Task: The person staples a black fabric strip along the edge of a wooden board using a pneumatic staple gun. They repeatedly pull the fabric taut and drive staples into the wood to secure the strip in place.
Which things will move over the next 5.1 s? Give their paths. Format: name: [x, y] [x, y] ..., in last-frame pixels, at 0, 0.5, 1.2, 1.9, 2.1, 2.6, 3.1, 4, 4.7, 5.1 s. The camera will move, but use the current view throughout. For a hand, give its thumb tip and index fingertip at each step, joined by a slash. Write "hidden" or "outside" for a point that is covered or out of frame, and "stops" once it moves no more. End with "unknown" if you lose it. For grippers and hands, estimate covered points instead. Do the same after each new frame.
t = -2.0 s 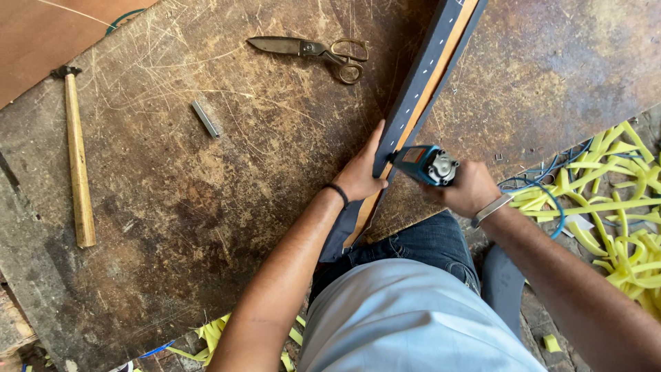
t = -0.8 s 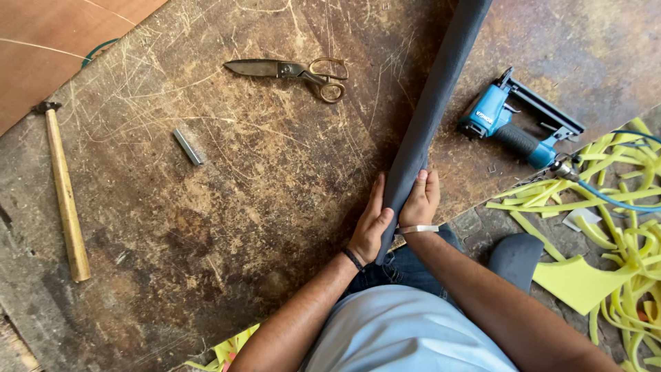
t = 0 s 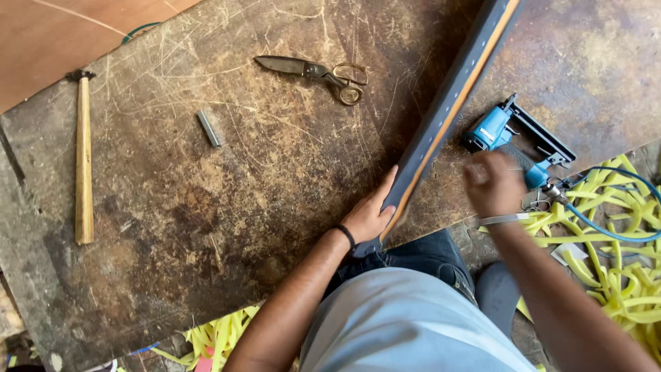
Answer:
wooden board covered in black fabric: [444, 112] [442, 118] [430, 140] [427, 149] [426, 147] [434, 126] [471, 76] outside outside outside
blue pneumatic staple gun: [514, 139] [482, 165] [416, 234] [396, 276] [400, 275] [456, 218] [553, 115] [536, 131] stops
left hand: [392, 205]/[391, 162] [390, 210]/[386, 168] [384, 248]/[375, 193] [371, 257]/[368, 209] [372, 258]/[370, 208] [373, 248]/[368, 204] [357, 242]/[359, 202] [312, 261]/[313, 225] [444, 152]/[437, 126] [497, 241]/[494, 188]
right hand: [466, 168]/[472, 162] [481, 186]/[491, 182] [432, 251]/[456, 248] [420, 288]/[421, 263] [426, 289]/[420, 261] [460, 235]/[477, 218] [539, 146]/[542, 110] outside outside outside

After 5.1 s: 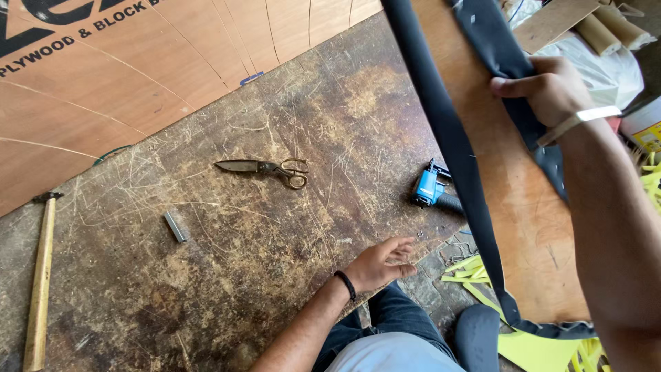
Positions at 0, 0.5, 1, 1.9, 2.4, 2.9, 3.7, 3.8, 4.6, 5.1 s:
wooden board covered in black fabric: [504, 155] [415, 143] [342, 174] [398, 138] [398, 130] [394, 134] [399, 133] stops
blue pneumatic staple gun: [436, 189] [436, 189] [436, 189] [436, 189] [436, 189] [436, 189] [426, 206] [428, 206] [478, 89] [470, 99]
left hand: [418, 271]/[414, 237] [376, 201]/[374, 146] [323, 199]/[317, 171] [396, 167]/[392, 120] [430, 80]/[435, 89] [439, 92]/[431, 83] [431, 109]/[440, 82] [431, 108]/[441, 80] [430, 108]/[441, 82] [425, 114]/[442, 83]
right hand: [496, 83]/[502, 80] [497, 43]/[478, 31] [328, 208]/[325, 213] [449, 98]/[445, 100] [447, 102]/[432, 106] [444, 104]/[432, 103] [419, 223]/[419, 202] [422, 223]/[419, 201] [468, 105]/[470, 103] [463, 112]/[468, 113]

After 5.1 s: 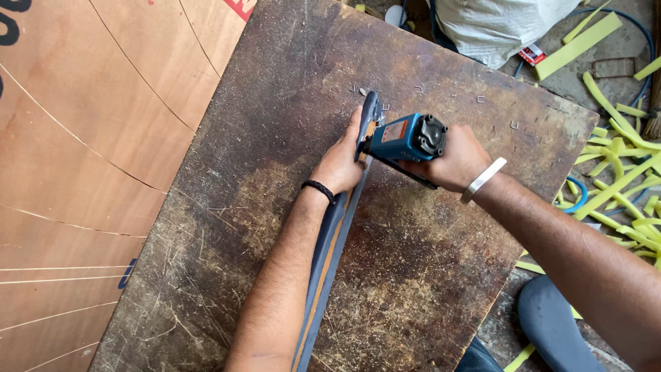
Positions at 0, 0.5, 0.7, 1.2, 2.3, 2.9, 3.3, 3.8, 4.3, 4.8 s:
wooden board covered in black fabric: [334, 232] [338, 239] [343, 246] [332, 252] [327, 257] [333, 257] [338, 247] [327, 242] [322, 258] [319, 254]
blue pneumatic staple gun: [406, 145] [422, 191] [416, 235] [396, 232] [445, 177] [445, 177] [445, 177] [445, 177] [445, 177] [411, 154]
left hand: [357, 167]/[357, 106] [373, 170]/[357, 111] [368, 174]/[356, 148] [348, 189]/[347, 148] [353, 184]/[343, 148] [360, 180]/[347, 147] [381, 158]/[368, 121] [337, 200]/[327, 167] [351, 196]/[339, 145] [345, 197]/[338, 147]
right hand: [405, 165]/[417, 150] [415, 210]/[423, 194] [410, 254]/[409, 230] [391, 252]/[391, 232] [367, 177]/[360, 192] [372, 169]/[363, 181] [380, 161]/[365, 160] [373, 158]/[356, 164] [391, 185]/[401, 178] [415, 183]/[423, 171]

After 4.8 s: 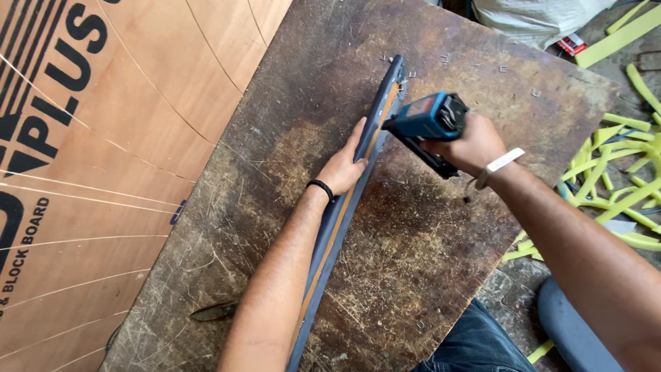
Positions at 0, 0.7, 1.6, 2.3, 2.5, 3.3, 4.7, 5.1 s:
wooden board covered in black fabric: [341, 212] [344, 216] [349, 235] [355, 237] [351, 238] [338, 247] [340, 262] [339, 264]
blue pneumatic staple gun: [428, 124] [407, 151] [451, 159] [451, 159] [451, 159] [432, 155] [447, 182] [443, 199]
left hand: [366, 163]/[362, 118] [365, 171]/[362, 118] [389, 165]/[373, 126] [368, 216]/[354, 175] [369, 210]/[356, 169] [353, 211]/[348, 167] [331, 334]/[308, 270] [338, 300]/[327, 248]
right hand: [430, 150]/[438, 141] [408, 173]/[420, 166] [363, 217]/[360, 225] [389, 194]/[376, 198] [385, 192]/[371, 195] [442, 190]/[455, 160] [433, 212]/[434, 176] [358, 228]/[356, 229]

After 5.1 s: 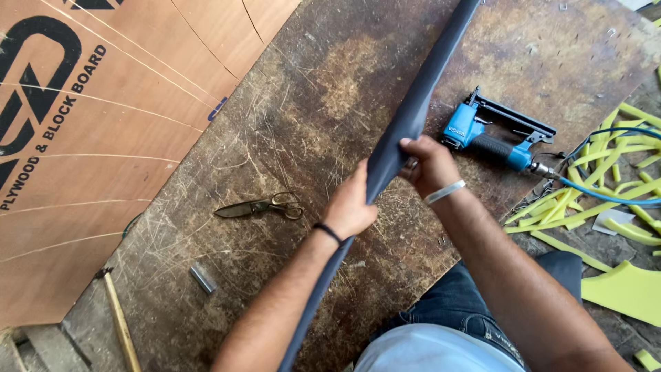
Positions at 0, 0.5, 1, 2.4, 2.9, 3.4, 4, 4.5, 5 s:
wooden board covered in black fabric: [377, 176] [392, 150] [406, 132] [400, 130] [389, 148] [385, 167] [383, 189] [381, 183] [381, 170]
blue pneumatic staple gun: [494, 132] [494, 132] [494, 132] [474, 90] [440, 126] [502, 132] [505, 138] stops
left hand: [369, 209]/[367, 160] [385, 156]/[381, 126] [446, 83]/[433, 42] [410, 118]/[419, 60] [402, 128]/[417, 62] [380, 211]/[360, 157] [377, 189]/[371, 155] [433, 125]/[422, 85] [389, 166]/[387, 112]
right hand: [406, 142]/[402, 145] [438, 108]/[421, 115] [433, 103]/[418, 96] [475, 110]/[478, 101] [448, 142]/[461, 137] [463, 152]/[477, 124] [425, 134]/[410, 138] [410, 145]/[395, 147] [431, 154]/[440, 154]

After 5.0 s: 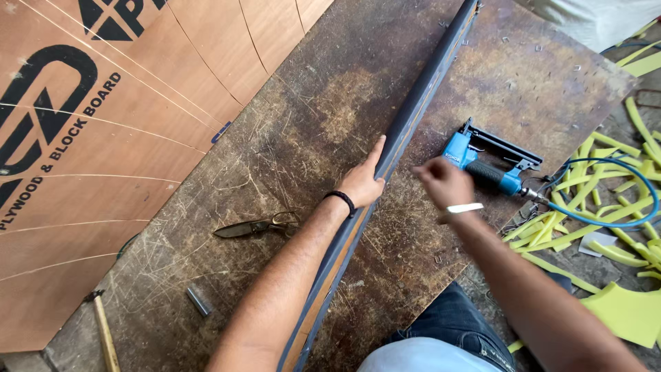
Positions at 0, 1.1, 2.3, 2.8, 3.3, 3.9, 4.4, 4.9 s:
wooden board covered in black fabric: [374, 186] [377, 184] [375, 190] [392, 176] [379, 173] [377, 168] [379, 156] [373, 173]
blue pneumatic staple gun: [489, 162] [420, 174] [471, 174] [471, 174] [471, 174] [478, 162] [456, 136] [427, 139]
left hand: [380, 183]/[378, 135] [375, 182]/[381, 125] [378, 218]/[357, 175] [405, 162]/[389, 131] [392, 153]/[380, 119] [380, 155]/[379, 107] [376, 159]/[374, 112] [373, 168]/[374, 112]
right hand: [418, 174]/[427, 174] [419, 191]/[424, 175] [413, 132]/[397, 140] [418, 147]/[400, 146] [405, 137]/[391, 142] [444, 190]/[471, 142] [452, 163]/[451, 151] [428, 167]/[430, 157]

